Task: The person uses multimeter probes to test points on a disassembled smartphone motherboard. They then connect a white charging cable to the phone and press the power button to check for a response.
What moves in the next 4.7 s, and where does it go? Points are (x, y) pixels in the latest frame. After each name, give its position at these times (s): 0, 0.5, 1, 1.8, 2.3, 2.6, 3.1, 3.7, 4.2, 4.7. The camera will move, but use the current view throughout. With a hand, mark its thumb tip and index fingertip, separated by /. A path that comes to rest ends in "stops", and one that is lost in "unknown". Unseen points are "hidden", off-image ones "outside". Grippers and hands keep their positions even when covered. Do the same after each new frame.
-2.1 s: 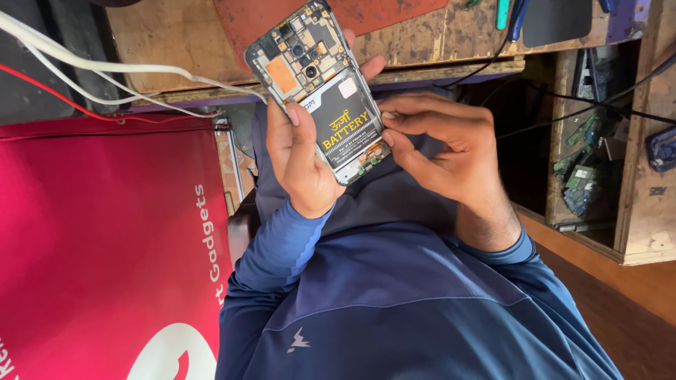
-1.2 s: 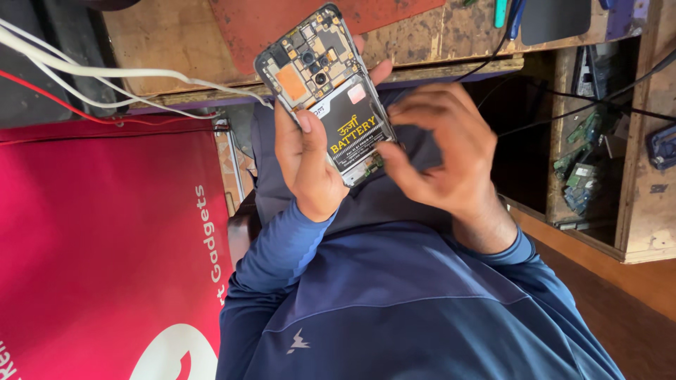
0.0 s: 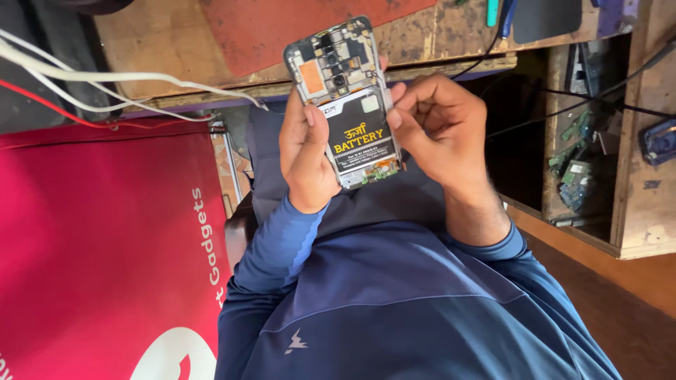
opened smartphone with exposed battery: (344, 102) (346, 109) (350, 105) (358, 104) (343, 86) (350, 92) (328, 86) (311, 103) (316, 102) (315, 98)
left hand: (308, 111)/(336, 63) (296, 110)/(342, 66) (303, 123)/(350, 69) (313, 112)/(344, 71) (300, 70)/(339, 42) (311, 71)/(345, 39) (285, 71)/(325, 41) (259, 115)/(303, 55) (265, 129)/(309, 71) (265, 119)/(303, 51)
right hand: (393, 112)/(401, 114) (399, 123)/(406, 123) (401, 111)/(398, 105) (402, 94)/(409, 85) (365, 155)/(373, 133) (374, 158)/(378, 139) (369, 148)/(380, 129) (384, 159)/(373, 153) stops

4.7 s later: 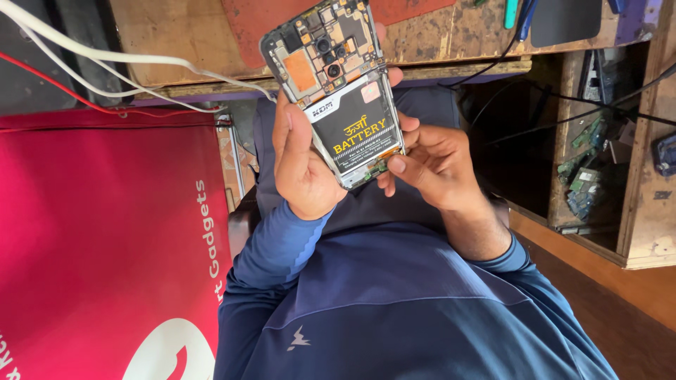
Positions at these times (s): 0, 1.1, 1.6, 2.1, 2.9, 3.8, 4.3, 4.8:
opened smartphone with exposed battery: (336, 93) (369, 131) (391, 134) (398, 134) (202, 205) (166, 168) (185, 166) (188, 207)
red cable: (79, 99) (79, 99) (79, 99) (79, 99) (79, 99) (79, 99) (147, 130) (144, 180)
left hand: (287, 109)/(328, 44) (360, 147)/(365, 93) (397, 161)/(378, 109) (405, 159)/(384, 110) (211, 234)/(198, 158) (184, 177)/(160, 133) (199, 177)/(186, 125) (183, 217)/(183, 172)
right hand: (396, 158)/(388, 154) (438, 118)/(422, 87) (423, 130)/(425, 99) (421, 128)/(428, 102) (366, 155)/(351, 117) (273, 181)/(270, 168) (267, 209)/(264, 200) (267, 177)/(253, 189)

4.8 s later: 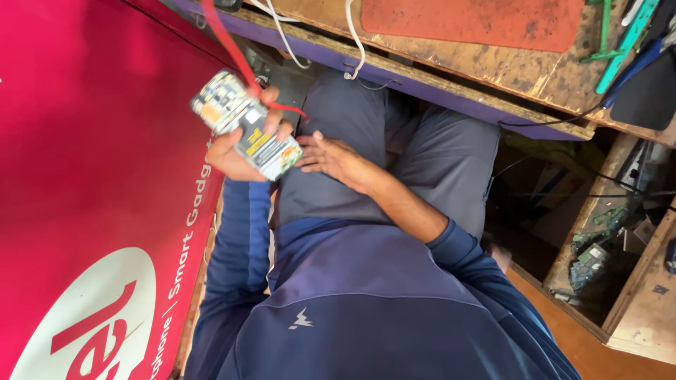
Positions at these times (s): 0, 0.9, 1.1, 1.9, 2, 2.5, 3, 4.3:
opened smartphone with exposed battery: (246, 127) (254, 146) (216, 138) (254, 75) (252, 71) (192, 95) (375, 65) (455, 46)
thick white charging cable: (352, 30) (352, 30) (352, 30) outside outside (315, 65) (475, 52) outside
red cable: (248, 76) (256, 92) (213, 76) outside stops
left hand: (237, 134)/(255, 91) (245, 153)/(251, 111) (222, 143)/(215, 95) (272, 103)/outside (270, 107)/outside (194, 139)/(205, 60) (349, 31)/outside (456, 32)/outside
right hand: (318, 133)/(296, 139) (376, 139)/(364, 128) (364, 116)/(365, 103) (349, 16)/outside (356, 25)/(356, 10) (461, 111)/(457, 103) (634, 173)/(646, 146) (534, 164)/(620, 109)

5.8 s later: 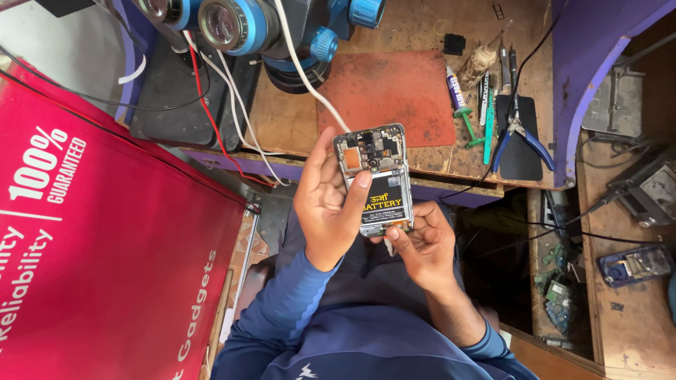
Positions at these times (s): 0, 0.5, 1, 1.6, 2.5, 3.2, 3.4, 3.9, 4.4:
opened smartphone with exposed battery: (374, 179) (374, 178) (376, 180) (362, 182) stops
left hand: (366, 175)/(335, 129) (367, 166)/(367, 145) (371, 170)/(369, 147) (375, 172)/(366, 151) (371, 173)/(362, 148) (378, 170)/(371, 146) stops

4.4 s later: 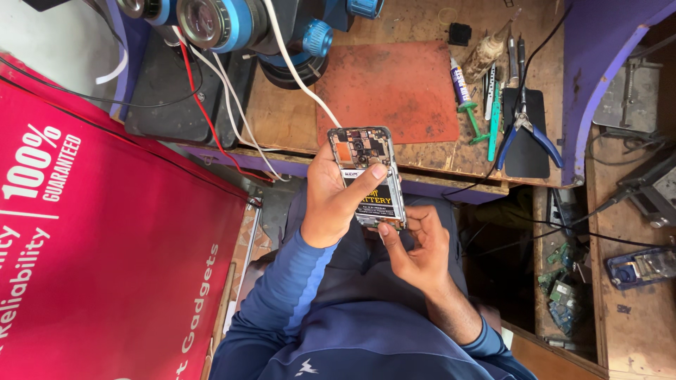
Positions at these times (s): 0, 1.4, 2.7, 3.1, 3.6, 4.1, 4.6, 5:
opened smartphone with exposed battery: (368, 177) (369, 180) (365, 182) (357, 182) (367, 175) (387, 132) (376, 114) (382, 116)
thick white charging cable: (304, 88) (305, 86) (303, 90) (300, 95) (292, 111) (268, 150) (277, 138) (284, 139)
left hand: (381, 168)/(375, 146) (383, 176)/(374, 153) (376, 179)/(370, 155) (368, 172)/(361, 148) (337, 174)/(346, 131) (354, 171)/(326, 132) (370, 164)/(353, 132) (363, 155)/(344, 129)
right hand: (384, 226)/(400, 215) (384, 225)/(399, 217) (378, 231)/(394, 223) (373, 231)/(384, 220) (381, 225)/(388, 212) (390, 163)/(395, 157) (380, 153)/(385, 139) (391, 151)/(395, 142)

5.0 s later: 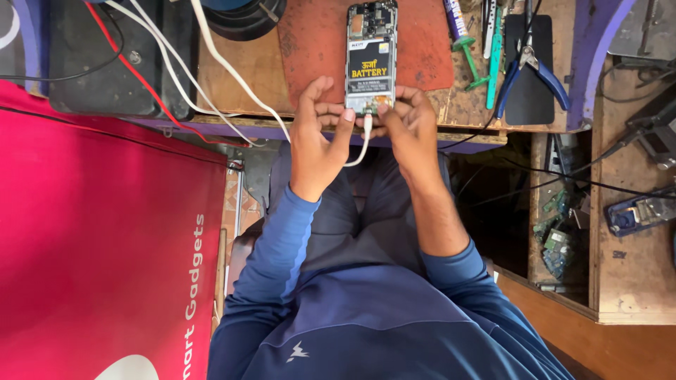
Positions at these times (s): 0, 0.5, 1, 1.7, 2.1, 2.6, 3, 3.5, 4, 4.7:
opened smartphone with exposed battery: (371, 58) (365, 126) (356, 134) (355, 138) (357, 138) (357, 140) (366, 136) (366, 137) (369, 136) (361, 143)
thick white charging cable: (254, 97) (250, 83) (242, 62) (246, 55) (246, 53) (247, 54) (250, 57) (251, 60) (248, 72) (251, 89)
left hand: (350, 113)/(325, 80) (370, 123)/(365, 96) (370, 131)/(361, 110) (366, 130)/(358, 110) (369, 131)/(359, 110) (369, 132)/(358, 112) (344, 119)/(361, 95) (328, 113)/(354, 93) (309, 121)/(352, 83) (314, 129)/(378, 107)
right hand: (383, 103)/(388, 90) (385, 181)/(393, 161) (382, 184)/(393, 166) (379, 189)/(391, 170) (380, 188)/(391, 170) (379, 190)/(391, 171) (388, 189)/(394, 169) (386, 188)/(391, 169) (389, 188)/(394, 169) (384, 196)/(384, 165)

